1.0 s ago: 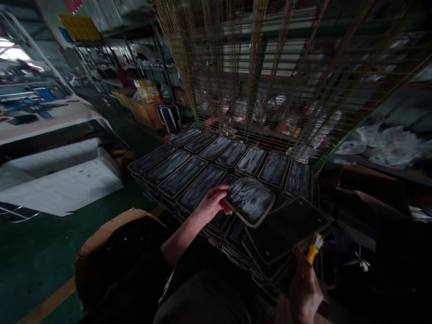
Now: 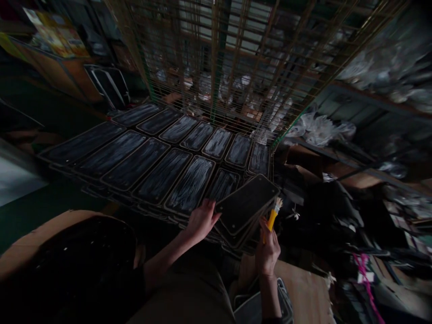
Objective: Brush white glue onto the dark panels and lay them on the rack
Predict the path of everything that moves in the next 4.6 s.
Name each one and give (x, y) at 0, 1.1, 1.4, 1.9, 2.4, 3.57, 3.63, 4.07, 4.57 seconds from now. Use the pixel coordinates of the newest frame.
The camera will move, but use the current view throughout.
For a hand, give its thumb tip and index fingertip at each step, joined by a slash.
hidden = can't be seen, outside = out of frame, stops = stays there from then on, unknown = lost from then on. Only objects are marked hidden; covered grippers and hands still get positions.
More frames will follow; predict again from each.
yellow-handled glue brush: (273, 217) (279, 203) (264, 217) (251, 236) (267, 191) (249, 242) (254, 242) (272, 220) (255, 215)
dark panel with tan edging: (246, 203) (244, 212) (245, 212) (246, 208) (244, 212) (248, 207) stops
left hand: (218, 213)/(217, 203) (225, 218)/(221, 219) stops
right hand: (265, 234)/(261, 221) (276, 208)/(276, 202) (264, 222)/(262, 216) (263, 233)/(257, 232) (268, 196)/(266, 192) (262, 243)/(258, 242) (268, 243)/(264, 242) (286, 221)/(283, 222) (268, 215)/(264, 215)

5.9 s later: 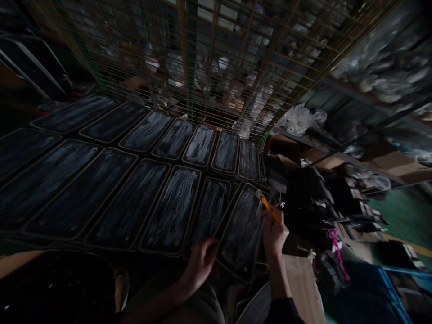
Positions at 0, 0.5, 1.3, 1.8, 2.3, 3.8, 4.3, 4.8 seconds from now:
yellow-handled glue brush: (267, 204) (263, 213) (271, 209) (275, 246) (280, 245) (343, 248) (336, 257) (329, 266)
dark panel with tan edging: (244, 230) (245, 232) (244, 232) (245, 232) (247, 230) (284, 175) (253, 158) (250, 158)
left hand: (221, 245)/(220, 247) (221, 245)/(220, 246) (221, 245)/(221, 247) (223, 246)/(220, 245) (228, 251)/(220, 246) (293, 178)/(285, 167) (252, 165)/(250, 165) (252, 176)/(247, 176)
right hand: (270, 214)/(270, 208) (268, 217)/(267, 212) (282, 218)/(278, 214) (291, 259)/(286, 251) (293, 255)/(286, 249) (339, 268)/(343, 260) unknown

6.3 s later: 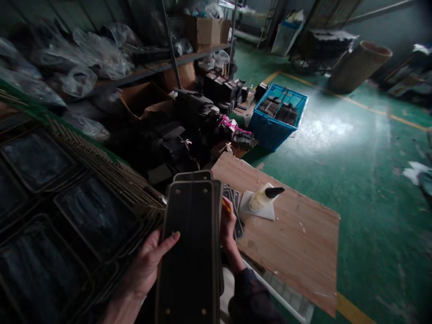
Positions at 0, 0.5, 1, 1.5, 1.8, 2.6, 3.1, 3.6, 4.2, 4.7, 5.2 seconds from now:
yellow-handled glue brush: (226, 206) (264, 213) (257, 208) (258, 213) (263, 210) (267, 222) (234, 198) (225, 195) (228, 229) (220, 196) (219, 230)
dark panel with tan edging: (189, 252) (221, 212) (221, 215) (220, 215) (221, 215) (221, 215) (221, 215) (221, 214) stops
stack of dark panels: (199, 241) (226, 208) (225, 211) (223, 208) stops
left hand: (177, 233)/(179, 217) (221, 204)/(218, 204) (218, 209)/(214, 208) (213, 237)/(208, 238) (216, 236)/(212, 245) (217, 235)/(213, 243) (215, 236)/(213, 242) stops
right hand: (224, 209)/(223, 201) (264, 216)/(263, 212) (258, 211)/(257, 208) (260, 219)/(259, 216) (267, 212)/(267, 212) (273, 227)/(271, 227) (237, 203)/(237, 200) (228, 200)/(227, 198) (231, 231)/(230, 231) (222, 202)/(221, 200) (223, 229)/(222, 231)

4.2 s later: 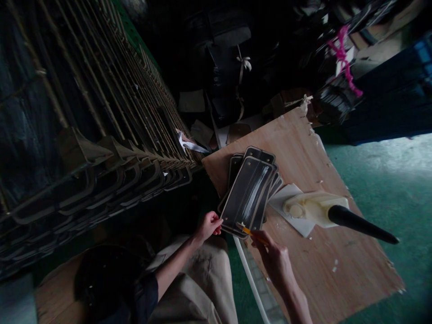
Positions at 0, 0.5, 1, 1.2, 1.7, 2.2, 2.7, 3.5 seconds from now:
yellow-handled glue brush: (250, 232) (263, 181) (237, 226) (248, 192) (251, 182) (266, 174) (273, 182) (242, 214)
right hand: (255, 241)/(252, 236) (262, 192)/(261, 187) (245, 231)/(241, 230) (254, 197)/(252, 194) (252, 195)/(250, 189) (268, 185)/(267, 181) (275, 195)/(273, 190) (249, 219)/(245, 215)

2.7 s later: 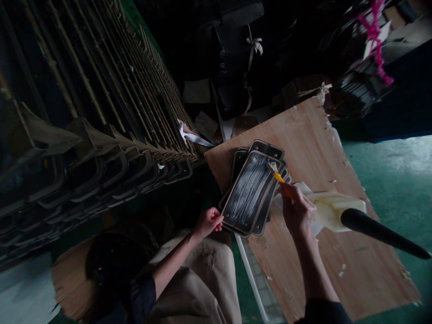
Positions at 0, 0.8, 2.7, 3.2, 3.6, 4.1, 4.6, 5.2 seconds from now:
yellow-handled glue brush: (280, 180) (245, 213) hidden hidden hidden (283, 192) (269, 200) (266, 210)
dark panel with tan edging: (250, 193) (252, 192) (172, 288) outside outside outside outside hidden
right hand: (282, 195)/(280, 189) (251, 219)/(248, 215) unknown

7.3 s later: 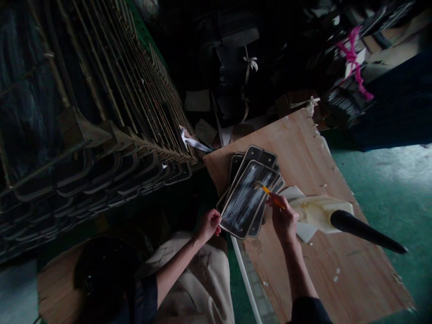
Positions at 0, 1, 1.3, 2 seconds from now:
yellow-handled glue brush: (269, 193) (266, 190) (251, 237) (261, 227)
right hand: (272, 203)/(269, 197) (266, 203)/(263, 197) (252, 250)/(249, 244) (268, 236)/(264, 229)

